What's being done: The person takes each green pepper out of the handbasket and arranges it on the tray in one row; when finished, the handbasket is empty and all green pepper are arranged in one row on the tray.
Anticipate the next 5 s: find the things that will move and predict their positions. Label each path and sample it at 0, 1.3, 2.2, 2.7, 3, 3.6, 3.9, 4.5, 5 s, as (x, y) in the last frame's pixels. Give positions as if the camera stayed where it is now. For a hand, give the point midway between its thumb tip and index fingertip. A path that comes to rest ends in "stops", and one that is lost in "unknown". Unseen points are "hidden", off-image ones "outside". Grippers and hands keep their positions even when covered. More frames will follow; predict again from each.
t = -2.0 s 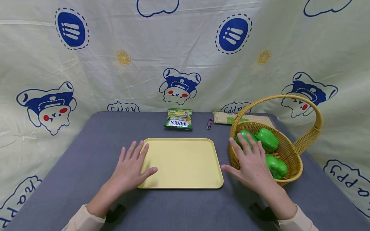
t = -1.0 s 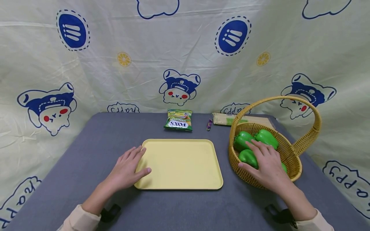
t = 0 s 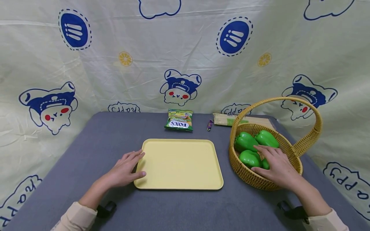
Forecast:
green bell pepper: (250, 160) (250, 160) (250, 160) (248, 157) (248, 157) (249, 154) (251, 153) (249, 150) (237, 150)
left hand: (153, 162) (150, 167) (149, 169) unknown
right hand: (257, 156) (257, 161) (254, 159) (253, 158) (254, 156) (256, 154) (258, 152) (258, 149) (247, 150)

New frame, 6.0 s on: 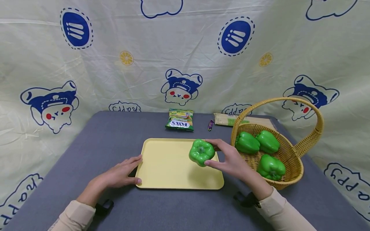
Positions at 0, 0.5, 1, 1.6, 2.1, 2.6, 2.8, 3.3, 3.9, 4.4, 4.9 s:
green bell pepper: (202, 153) (188, 156) (177, 159) (167, 161) (161, 161) (156, 162) (156, 162) (151, 160) (148, 158) stops
right hand: (211, 151) (197, 154) (186, 156) (176, 157) (171, 157) (167, 157) (165, 159) (161, 156) (159, 154) (158, 155) (166, 152)

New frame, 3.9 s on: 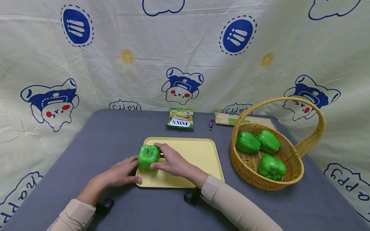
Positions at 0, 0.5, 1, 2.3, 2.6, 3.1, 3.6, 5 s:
right hand: (159, 153) (159, 154) (167, 151) (212, 150) (227, 150) (247, 152) (261, 155) (270, 166)

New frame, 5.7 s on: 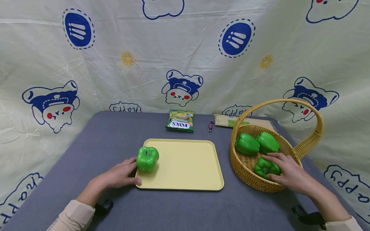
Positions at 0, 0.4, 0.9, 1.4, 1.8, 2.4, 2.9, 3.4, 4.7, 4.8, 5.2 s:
green bell pepper: (268, 168) (266, 167) (266, 166) (267, 166) (265, 160) (256, 157) (247, 155) (227, 153) (192, 154) (190, 154) (182, 155)
right hand: (268, 165) (267, 165) (268, 163) (269, 161) (269, 156) (262, 153) (254, 153) (236, 152) (201, 152) (199, 153) (191, 154)

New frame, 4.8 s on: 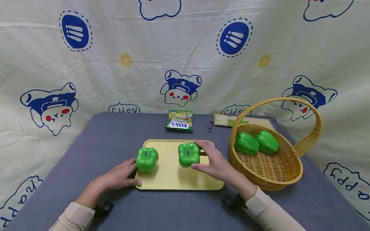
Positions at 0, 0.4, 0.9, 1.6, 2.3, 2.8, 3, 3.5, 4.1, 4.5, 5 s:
green bell pepper: (189, 155) (182, 156) (174, 158) (170, 159) stops
right hand: (198, 153) (191, 154) (184, 156) (180, 157) (179, 155) (179, 155) (181, 153) (192, 145) (213, 138) (227, 135) (242, 131)

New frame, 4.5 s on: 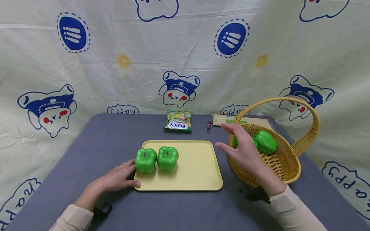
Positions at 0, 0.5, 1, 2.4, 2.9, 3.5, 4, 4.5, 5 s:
green bell pepper: (236, 142) (236, 142) (236, 142) (236, 142) (236, 142) (245, 144) stops
right hand: (225, 135) (240, 131) (251, 126) (247, 130) (246, 133) (246, 136) (246, 138) stops

